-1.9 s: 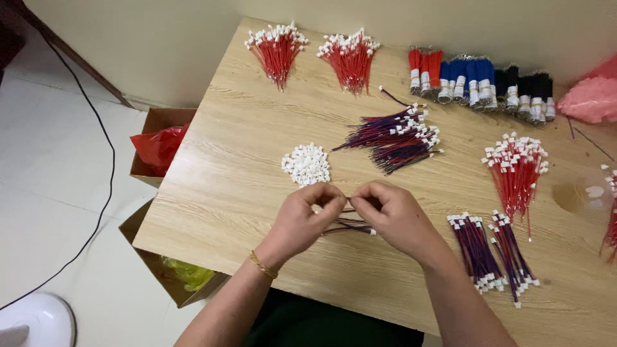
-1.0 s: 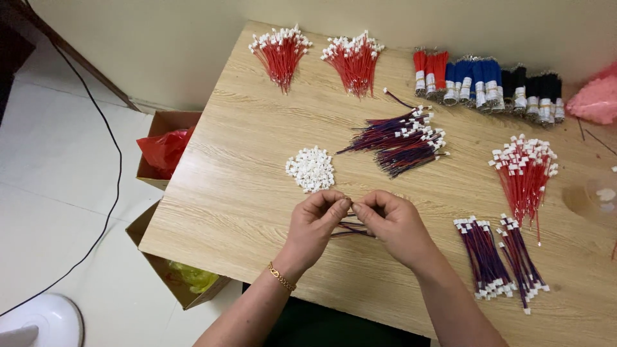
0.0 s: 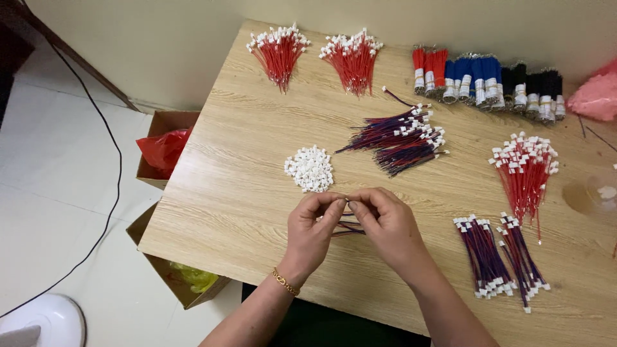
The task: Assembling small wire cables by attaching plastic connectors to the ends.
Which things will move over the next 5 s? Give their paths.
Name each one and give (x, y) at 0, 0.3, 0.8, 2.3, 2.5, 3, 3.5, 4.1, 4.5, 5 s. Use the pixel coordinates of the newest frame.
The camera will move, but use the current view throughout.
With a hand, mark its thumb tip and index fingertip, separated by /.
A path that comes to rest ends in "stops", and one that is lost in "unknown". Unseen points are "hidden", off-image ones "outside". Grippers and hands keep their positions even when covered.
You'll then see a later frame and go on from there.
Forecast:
red and blue wire cable: (347, 200) (349, 201) (347, 204) (351, 207) (350, 208) (351, 213) (353, 214) (354, 214) (352, 215) (352, 205)
small white plastic connector: hidden hidden hidden (334, 204) (340, 205) (342, 210) (345, 211) (347, 213) (346, 214) (342, 202)
right hand: (353, 203)/(350, 196) (352, 203)/(352, 202) (352, 208)/(352, 205) (353, 211)/(355, 213) (356, 210)/(357, 213) (356, 217)/(357, 219) (358, 216)/(360, 220) (360, 216)/(362, 220) (354, 218)/(357, 219) (346, 213)/(340, 207)

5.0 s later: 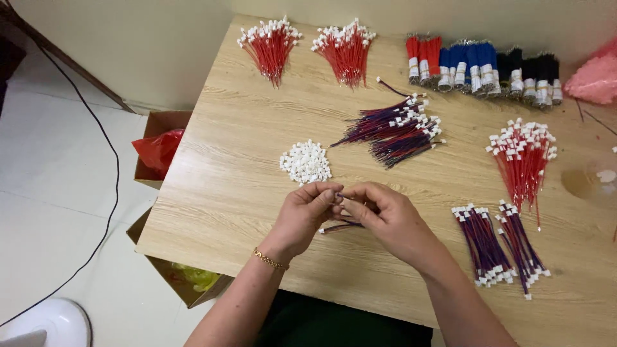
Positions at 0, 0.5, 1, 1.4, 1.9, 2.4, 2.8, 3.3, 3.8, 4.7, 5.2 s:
red and blue wire cable: (349, 198) (349, 196) (350, 197) (350, 198) (365, 204) (358, 206) stops
red and blue wire cable: hidden hidden hidden hidden (433, 143) (442, 143) (413, 144) (384, 178) (357, 194) (355, 194) (339, 215)
left hand: (332, 192)/(340, 187) (334, 192)/(343, 187) (335, 194)/(344, 191) (337, 195)/(345, 191) (334, 211)/(337, 210) (335, 201)/(338, 190) (393, 175)/(395, 135) (357, 183)/(365, 184) (345, 196)/(349, 195) (345, 191)/(349, 193) (334, 219)/(336, 217)
right hand: (342, 206)/(336, 201) (348, 202)/(351, 203) (353, 203)/(356, 203) (352, 200)/(356, 204) (430, 151)/(431, 149) (450, 147)/(451, 142) (435, 156)/(436, 150) (409, 181)/(410, 175) (364, 197)/(361, 188) (361, 197)/(358, 202) (344, 219)/(343, 224)

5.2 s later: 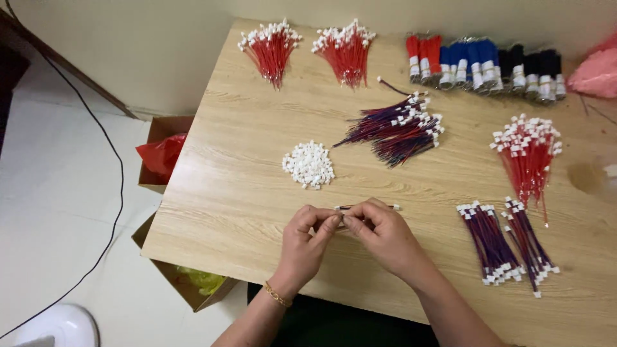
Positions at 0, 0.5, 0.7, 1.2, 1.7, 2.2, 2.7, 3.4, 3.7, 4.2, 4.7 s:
red and blue wire cable: (342, 215) (355, 203) (355, 202) (351, 202) (352, 207) stops
small white plastic connector: hidden hidden hidden hidden (327, 194) (342, 209) (341, 211) (343, 211) (345, 212) (343, 206) (342, 207)
left hand: (337, 219)/(339, 217) (316, 192)/(316, 185) (321, 187)/(320, 183) (320, 191)/(315, 188) (326, 198)/(328, 191) (338, 212)/(345, 201) (336, 212)/(343, 203) (338, 212)/(344, 204) (341, 212)/(347, 204) (338, 206)/(345, 200) (338, 208)/(343, 201)
right hand: (347, 219)/(346, 224) (360, 210)/(358, 211) (360, 206)/(358, 208) (355, 206)/(354, 208) (355, 212)/(356, 212) (353, 217)/(356, 217) (354, 220)/(358, 221) (356, 218)/(358, 221) (355, 218)/(357, 221) (350, 209)/(348, 212) (351, 214)/(356, 216)

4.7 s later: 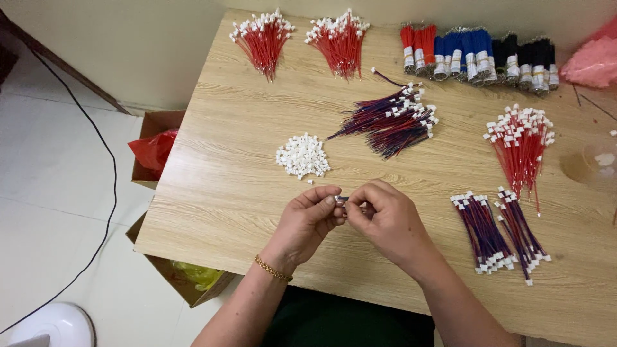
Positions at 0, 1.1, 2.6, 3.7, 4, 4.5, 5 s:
red and blue wire cable: (346, 200) (357, 198) (372, 202) hidden hidden hidden hidden
red and blue wire cable: hidden hidden (373, 171) (350, 191) (347, 188) stops
left hand: (333, 200)/(338, 192) (329, 199)/(334, 191) (362, 183)/(367, 179) (344, 192)/(343, 190) (343, 189)/(343, 191) (342, 185)/(341, 192) (338, 183)/(341, 180)
right hand: (347, 205)/(351, 206) (373, 176)/(371, 176) (384, 170)/(391, 154) (353, 199)/(353, 201) (352, 195)/(353, 196) stops

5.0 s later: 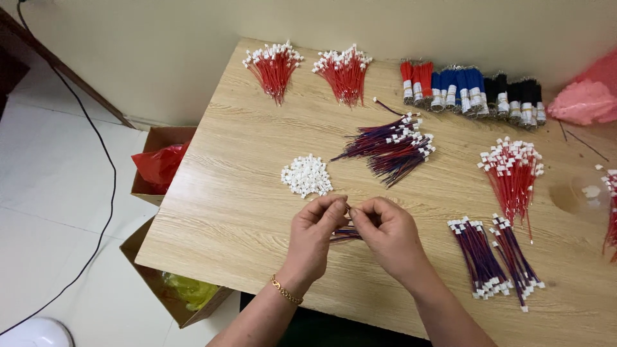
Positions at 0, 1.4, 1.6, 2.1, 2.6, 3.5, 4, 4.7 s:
red and blue wire cable: (349, 206) (345, 216) (345, 214) (345, 219) stops
small white plastic connector: hidden hidden (323, 206) (336, 217) (337, 220) (338, 222) stops
left hand: (342, 202)/(345, 199) (317, 204)/(316, 202) (323, 208)/(324, 204) (332, 216)/(335, 211) (334, 220)/(336, 213) (334, 221)/(337, 216) stops
right hand: (353, 214)/(352, 216) (351, 218)/(350, 221) (351, 218)/(349, 220) (352, 227)/(351, 230) stops

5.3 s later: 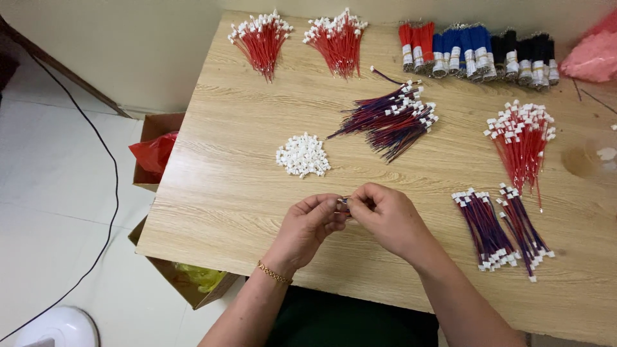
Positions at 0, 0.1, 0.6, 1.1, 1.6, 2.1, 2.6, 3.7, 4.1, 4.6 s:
right hand: (352, 204)/(354, 208) (351, 205)/(353, 209) (347, 209)/(349, 209) (348, 206)/(351, 207) (348, 209)/(350, 212) (352, 209)/(354, 212) (346, 212)/(350, 215) (340, 209)/(339, 207) (347, 202)/(350, 205) (346, 200)/(349, 204)

